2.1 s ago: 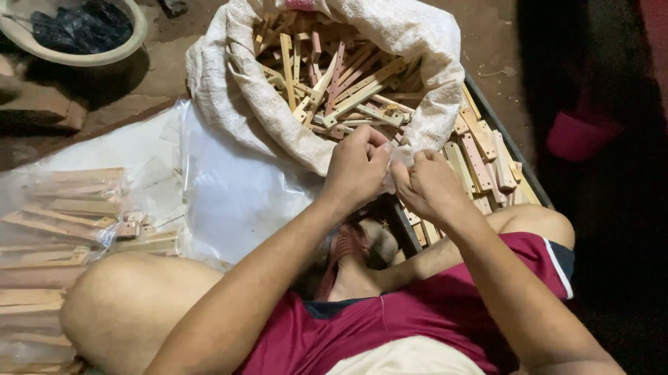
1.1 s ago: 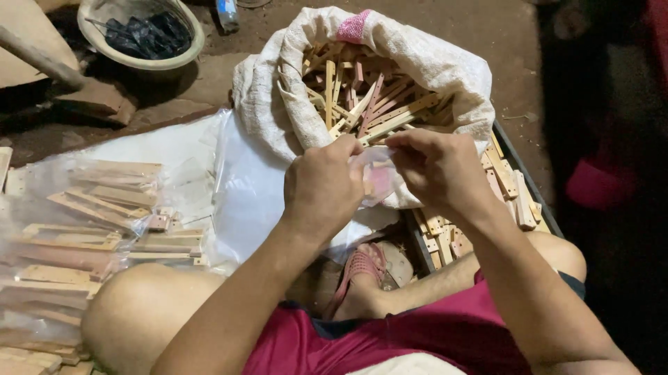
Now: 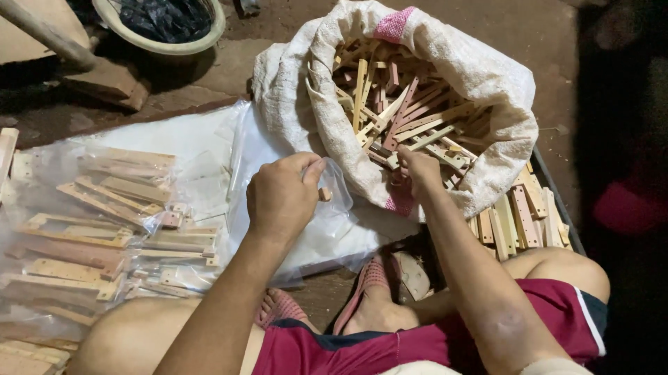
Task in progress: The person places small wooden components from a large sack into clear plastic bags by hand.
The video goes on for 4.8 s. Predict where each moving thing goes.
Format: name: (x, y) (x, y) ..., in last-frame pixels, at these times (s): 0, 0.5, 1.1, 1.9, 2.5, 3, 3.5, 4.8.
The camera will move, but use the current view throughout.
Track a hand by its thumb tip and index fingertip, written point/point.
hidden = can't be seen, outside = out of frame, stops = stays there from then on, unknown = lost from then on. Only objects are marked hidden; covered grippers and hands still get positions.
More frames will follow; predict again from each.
clear plastic bag: (328, 203) (326, 206) (321, 219) (357, 189) (363, 176) (354, 174) (352, 180) (359, 174)
pale notched wooden strip: (423, 129) (421, 127) (368, 189) (369, 156) hidden hidden hidden hidden
long pale wooden strip: hidden hidden hidden hidden hidden (431, 137) (480, 97) (365, 134)
left hand: (317, 166)/(322, 165) (319, 168)/(323, 171) (301, 185)/(315, 173) (352, 144)/(361, 148) (358, 147)/(362, 151) (348, 143)/(354, 148) (348, 147)/(349, 151) (357, 135)/(367, 136)
right hand: (395, 147)/(399, 157) (401, 136)/(401, 144) (445, 231)/(431, 220) (372, 167)/(380, 146) (377, 148)/(375, 145) (439, 145)/(451, 143) (592, 60)/(590, 84) (359, 160)/(348, 150)

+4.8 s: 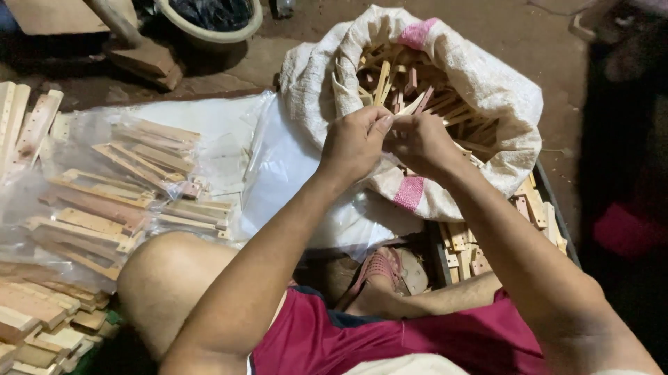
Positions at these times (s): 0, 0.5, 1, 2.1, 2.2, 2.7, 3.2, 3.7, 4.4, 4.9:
clear plastic bag: (384, 156) (398, 138) (405, 115) (398, 140) (397, 145) (399, 146) (400, 162) (389, 129) (405, 87) (349, 114)
left hand: (390, 118)/(397, 121) (391, 174)/(392, 165) (388, 132)/(388, 136) (399, 147)/(404, 135) (390, 165)/(394, 133) (400, 164)/(398, 131) (396, 137)/(404, 139) (385, 98)/(388, 104) (335, 164)/(333, 163) (320, 106)/(326, 110)
right hand: (385, 145)/(375, 136) (414, 86)/(402, 64) (432, 47)/(443, 54) (430, 88)/(415, 79) (432, 82)/(429, 102) (436, 119)/(425, 116) (429, 126)/(429, 124) (350, 186)/(372, 146) (373, 126)/(376, 121) (347, 169)/(350, 161)

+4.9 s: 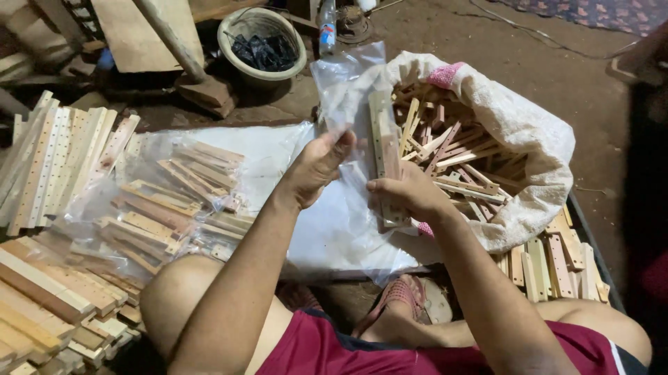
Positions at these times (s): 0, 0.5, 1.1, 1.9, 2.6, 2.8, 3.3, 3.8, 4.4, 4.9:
clear plastic bag: (374, 141) (351, 185) (267, 184) (168, 207) (178, 189) stops
clear plastic bag: hidden hidden hidden hidden hidden (335, 211) (332, 214) (357, 199) (390, 223) (391, 183)
left hand: (347, 134)/(353, 137) (329, 113)/(328, 118) (242, 164)/(239, 169) (142, 187)/(133, 183) (297, 162)/(297, 165) (307, 162)/(306, 164) (309, 159)/(312, 162) (316, 155)/(338, 204) (361, 161)/(355, 140) (344, 158)/(345, 149)
right hand: (370, 191)/(375, 184) (346, 230)/(349, 222) (269, 219)/(274, 211) (185, 196)/(195, 191) (329, 227)/(350, 224) (332, 243)/(332, 246) (319, 250)/(335, 248) (370, 159)/(367, 165) (366, 229)/(358, 232) (432, 164)/(429, 167)

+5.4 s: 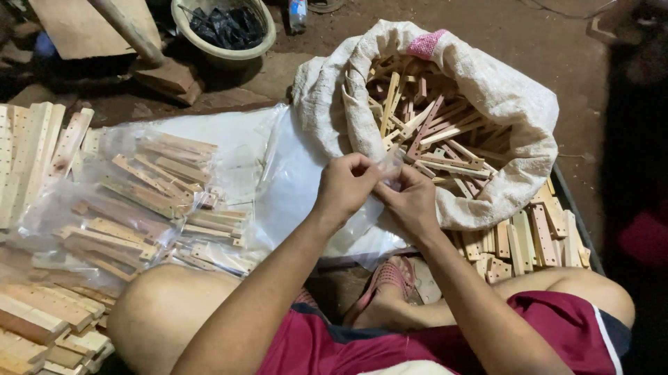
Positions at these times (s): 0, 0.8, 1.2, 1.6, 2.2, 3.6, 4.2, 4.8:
clear plastic bag: (374, 193) (403, 186) (410, 195) (419, 201) (457, 213) (478, 192) (457, 172) (479, 185)
short flat wooden slat: hidden hidden hidden hidden (472, 243) (507, 180) hidden hidden
left hand: (378, 170)/(379, 174) (397, 172)/(403, 168) (432, 165)/(389, 164) (421, 185)/(408, 175) (469, 194)/(465, 191) (474, 163)/(476, 169) (459, 135)/(460, 138) (488, 155)/(490, 158)
right hand: (364, 183)/(375, 183) (410, 175)/(423, 164) (420, 173)/(424, 184) (437, 175)/(439, 189) (468, 244)/(483, 244) (535, 164)/(541, 174) (599, 133)/(591, 147) (513, 255)/(531, 263)

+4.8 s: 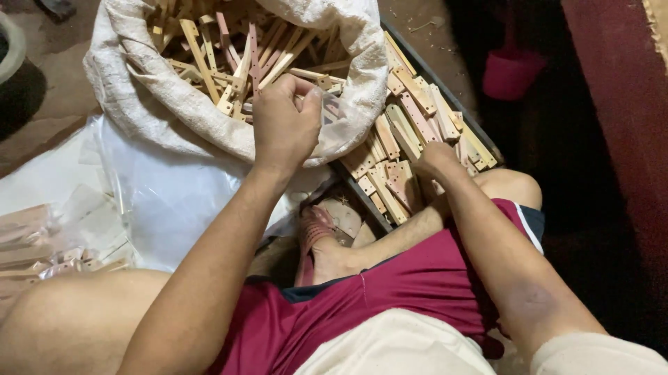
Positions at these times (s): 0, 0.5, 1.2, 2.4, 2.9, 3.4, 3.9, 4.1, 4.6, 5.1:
clear plastic bag: (332, 123) (323, 120) (287, 138) (158, 181) (175, 191) (191, 196) (201, 176) (199, 176) (170, 216) (161, 202)
flat tan wooden slat with holes: (430, 172) (389, 72) (284, 101) hidden hidden hidden hidden hidden hidden hidden
pale notched wooden strip: hidden hidden hidden (320, 74) (331, 63) (187, 166) hidden hidden hidden hidden
reddish notched wooden strip: (254, 57) (254, 57) (254, 57) (254, 57) (254, 57) (254, 57) (254, 57) (254, 57) (254, 57) (267, 68)
left hand: (312, 92)/(317, 94) (307, 90)/(308, 97) (267, 106)/(268, 110) (126, 174)/(134, 167) (147, 178)/(147, 180) (161, 171)/(170, 167) (161, 169)/(161, 152) (154, 169)/(148, 148) (123, 182)/(128, 186) (113, 177)/(116, 180)
right hand: (411, 164)/(430, 164) (429, 58)/(433, 55) (282, 115)/(302, 98) (311, 98)/(312, 114) (405, 70)/(409, 90) (199, 165)/(210, 156) (210, 146)/(219, 138) (203, 148)/(218, 143) (164, 215)/(162, 208) (266, 117)/(278, 108)

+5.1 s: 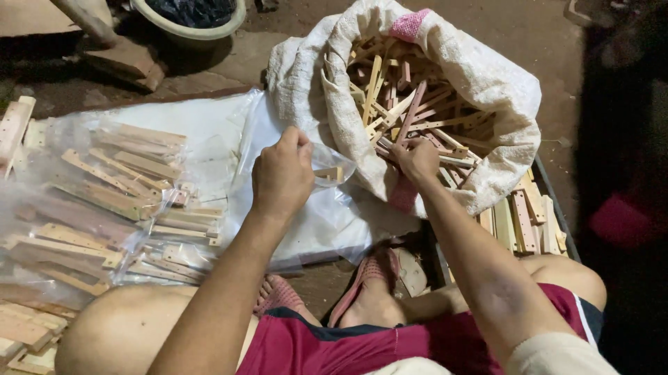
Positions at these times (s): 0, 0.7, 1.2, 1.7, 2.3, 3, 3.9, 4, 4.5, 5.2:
clear plastic bag: (326, 182) (327, 173) (317, 181) (323, 177) (316, 159) (340, 87) (284, 108) (278, 111) (273, 126) (273, 142)
flat tan wooden slat with holes: hidden hidden hidden hidden hidden hidden (315, 121) (313, 131) (318, 146) (313, 169)
reddish notched wooden strip: (411, 112) (408, 132) (348, 125) (321, 141) hidden hidden (285, 149) (282, 152) (290, 166) (277, 178)
left hand: (305, 149)/(305, 151) (312, 141)/(310, 148) (312, 135)/(305, 142) (314, 141)/(318, 139) (295, 136)/(297, 112) (353, 153)/(300, 69) (270, 103)/(266, 90) (265, 95)/(254, 73) (191, 72)/(198, 65) (88, 66)/(132, 41)
right hand: (390, 150)/(401, 147) (473, 137)/(470, 122) (384, 117)/(375, 113) (330, 160)/(323, 157) (316, 153)/(332, 135) (344, 8)/(338, 32) (346, 149)/(334, 135) (350, 150)/(343, 137) (369, 132)/(365, 137) (330, 192)/(337, 189)

